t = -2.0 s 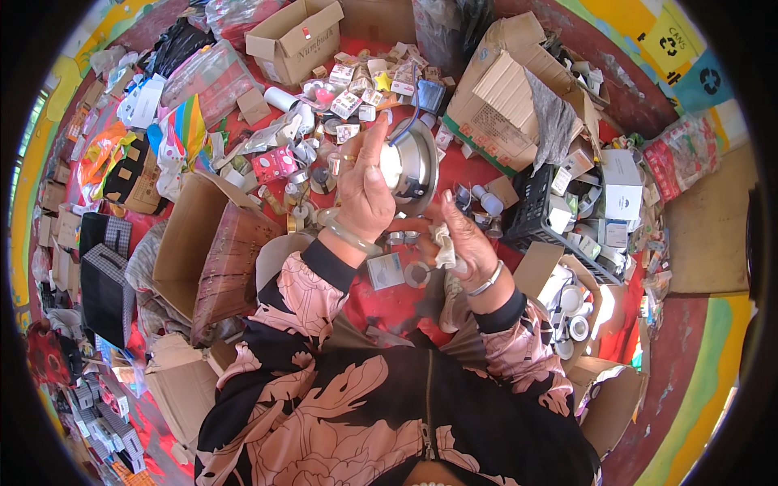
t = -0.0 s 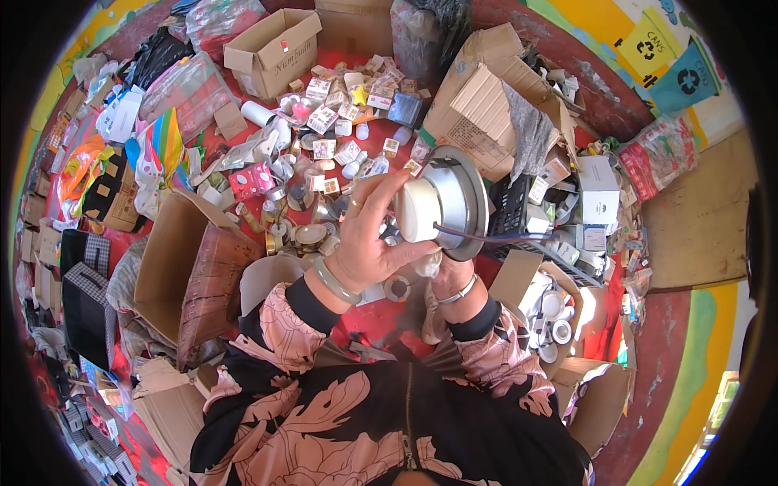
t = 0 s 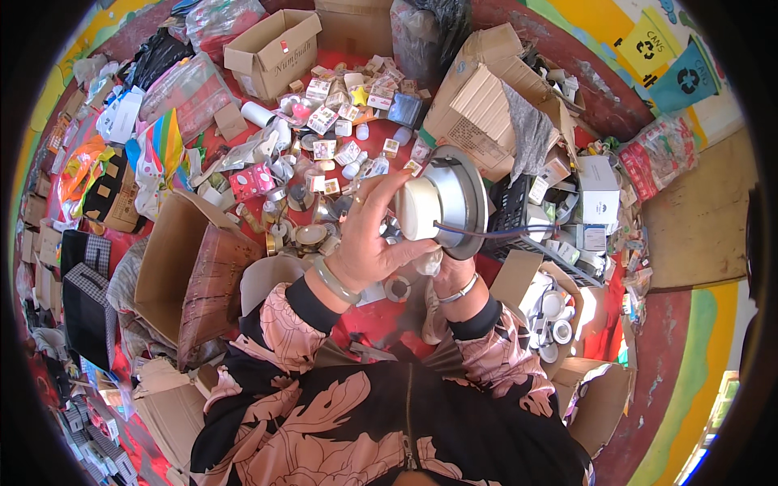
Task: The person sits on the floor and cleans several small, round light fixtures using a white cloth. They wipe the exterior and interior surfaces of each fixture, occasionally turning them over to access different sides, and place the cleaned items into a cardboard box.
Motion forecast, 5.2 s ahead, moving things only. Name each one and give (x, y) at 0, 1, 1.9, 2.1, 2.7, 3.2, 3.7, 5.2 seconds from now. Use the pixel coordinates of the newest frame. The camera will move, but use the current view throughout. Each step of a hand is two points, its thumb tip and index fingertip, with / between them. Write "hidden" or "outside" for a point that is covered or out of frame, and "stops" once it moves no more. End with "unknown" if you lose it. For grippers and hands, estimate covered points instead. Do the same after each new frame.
silver round downlight with white back: (445, 204) (454, 231) (533, 357) (533, 375) (536, 368) (534, 364) (536, 362) (540, 373)
small white cloth: (427, 262) (475, 317) (520, 379) (519, 391) hidden hidden hidden hidden
left hand: (433, 248)/(399, 169) (375, 204)/(405, 191) (364, 203)/(373, 206) (385, 212)/(393, 218) (373, 215)/(380, 219) (376, 220)/(383, 224) stops
right hand: (444, 206)/(427, 183) (487, 275)/(486, 241) (528, 369)/(530, 364) (528, 387)/(527, 385) (524, 371)/(548, 364) (522, 368)/(542, 361) (522, 365)/(535, 364) (538, 363)/(552, 364)

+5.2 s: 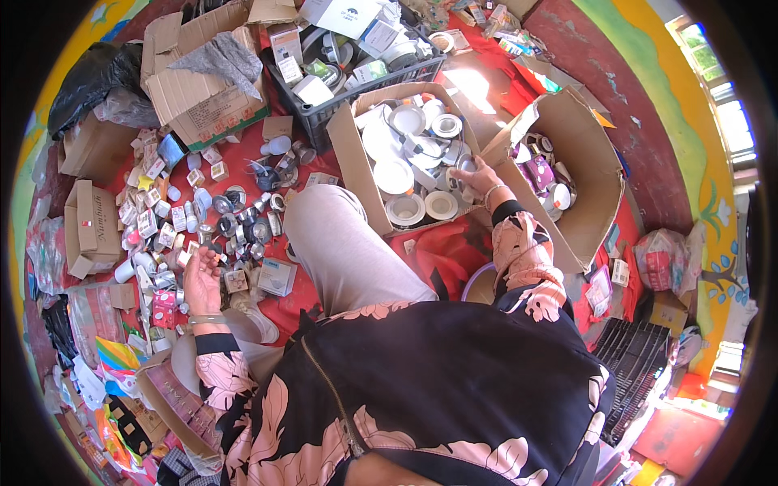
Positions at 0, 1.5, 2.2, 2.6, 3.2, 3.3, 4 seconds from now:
left hand: (192, 254)/(203, 248) (199, 249)/(208, 244) (193, 252)/(203, 249) (147, 264)/(157, 260) (184, 203)/(189, 203) (203, 201)/(206, 200) (224, 192)/(227, 197)
right hand: (452, 173)/(475, 157) (476, 205)/(466, 171) (462, 204)/(468, 172) (437, 155)/(442, 151) (256, 262)/(255, 257) (255, 250)/(255, 244) (261, 236)/(257, 228)

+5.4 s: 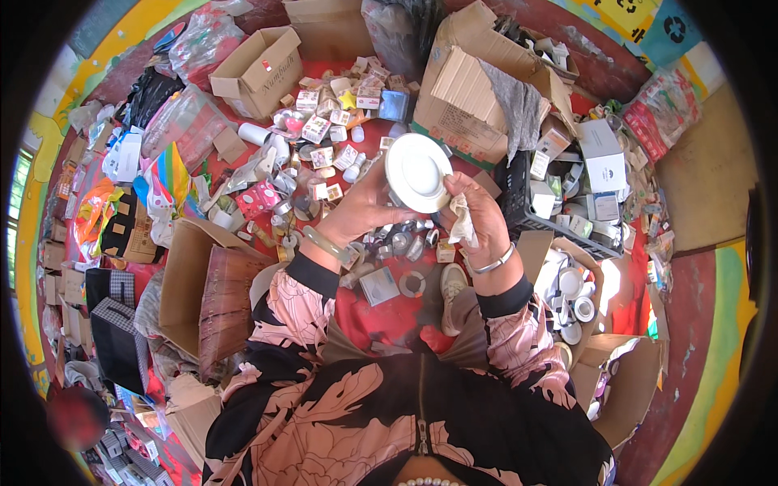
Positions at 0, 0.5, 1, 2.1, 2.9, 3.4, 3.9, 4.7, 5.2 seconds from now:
white round downlight with black finned back: (417, 173) (387, 165) (422, 203) (393, 176) (374, 160) (393, 180) (415, 195) (429, 209) (404, 181)
small white cloth: (461, 221) (475, 164) (436, 172) (423, 192) (435, 223) (424, 178) (412, 232) (459, 182) (456, 176)
left hand: (413, 219)/(407, 152) (402, 195)/(383, 146) (427, 221)/(423, 173) (410, 205)/(396, 162) (393, 182)/(382, 153) (413, 208)/(397, 161) (425, 232)/(425, 191) (432, 230)/(432, 190) (411, 213)/(404, 174)
right hand: (451, 179)/(449, 181) (492, 166)/(486, 150) (442, 183)/(444, 163) (433, 213)/(429, 203) (456, 211)/(453, 201) (434, 215)/(419, 194) (430, 226)/(423, 212) (454, 191)/(455, 179) (467, 187)/(465, 174)

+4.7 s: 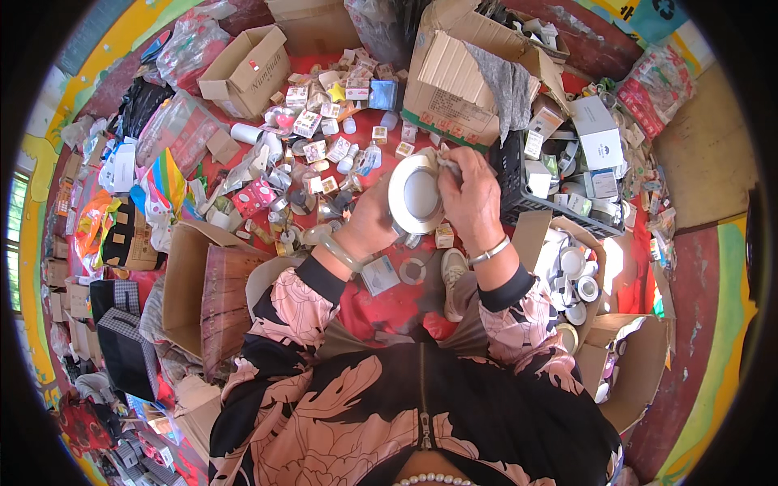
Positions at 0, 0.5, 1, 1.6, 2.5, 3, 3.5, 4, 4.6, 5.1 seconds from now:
white round downlight with black finned back: (418, 193) (392, 167) (407, 172) (365, 149) (407, 181) (409, 187) (405, 192) (409, 186) (402, 194) (447, 149)
small white cloth: (446, 164) (444, 159) (373, 191) (459, 142) (444, 185) (436, 195) (421, 189) (438, 197) (419, 192) (463, 168)
left hand: (422, 215)/(420, 174) (401, 199)/(391, 160) (410, 207)/(401, 172) (353, 153)/(383, 143) (394, 173)/(405, 180) (407, 183)/(413, 189) (420, 211)/(412, 211) (407, 183)/(412, 184) (423, 215)/(405, 200) (421, 202)/(412, 187)
right hand: (442, 174)/(442, 161) (455, 169)/(453, 156) (401, 205)/(388, 189) (475, 148)/(474, 131) (447, 191)/(443, 162) (441, 187)/(446, 180) (427, 190)/(428, 183) (441, 189)/(445, 183) (428, 194)/(427, 185) (470, 157)/(468, 156)

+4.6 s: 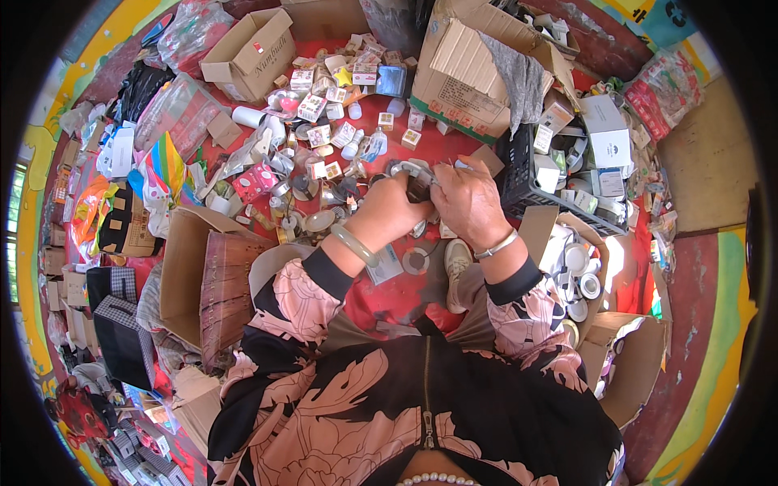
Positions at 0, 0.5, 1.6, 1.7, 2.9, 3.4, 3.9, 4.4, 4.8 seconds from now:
white round downlight with black finned back: (415, 182) (462, 138) (390, 138) (393, 141) (426, 164) (437, 203) (418, 164) (429, 182) (428, 204)
small white cloth: (433, 181) (477, 159) (485, 153) (487, 150) (466, 163) (438, 195) (450, 175) (461, 188) (458, 191)
left hand: (436, 205)/(417, 188) (436, 192)/(428, 176) (398, 157)/(360, 117) (401, 161)/(360, 119) (442, 201)/(400, 122) (438, 234)/(446, 160) (429, 199)/(381, 117) (427, 220)/(413, 135) (419, 233)/(440, 161)
right hand: (442, 184)/(441, 175) (485, 148)/(482, 147) (487, 154)/(492, 151) (493, 149)/(499, 144) (458, 173)/(452, 157) (455, 192)/(449, 179) (437, 188)/(432, 172) (451, 194)/(445, 171) (455, 203)/(442, 184)

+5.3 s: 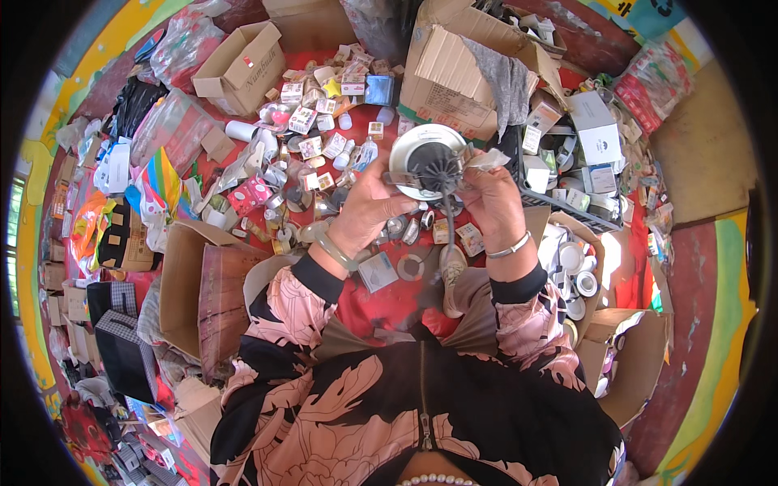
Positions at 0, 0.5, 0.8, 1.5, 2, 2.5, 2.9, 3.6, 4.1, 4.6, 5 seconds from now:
white round downlight with black finned back: (429, 163) (407, 165) (401, 167) (399, 177) (408, 192) (397, 186) (372, 160) (395, 173) (379, 158) (379, 162) (377, 153)
small white cloth: (486, 160) (471, 173) (483, 153) (437, 173) (444, 175) (444, 187) (459, 151) (431, 182) (421, 178) (408, 171) (400, 190)
left hand: (416, 205)/(410, 150) (393, 192)/(386, 144) (392, 196)/(384, 146) (389, 191)/(385, 155) (402, 205)/(408, 169) (387, 198)/(394, 162) (340, 160)/(350, 138) (378, 176)/(381, 150) (352, 154)/(358, 142) (366, 156)/(370, 146) (357, 148)/(364, 141)
right hand: (463, 170)/(465, 155) (456, 183)/(455, 165) (488, 157)/(488, 147) (451, 194)/(437, 170) (452, 189)/(442, 180) (464, 190)/(441, 180) (465, 177)/(461, 141) (436, 182)/(433, 172) (425, 179)/(421, 163) (414, 199)/(412, 180) (409, 188)/(406, 172)

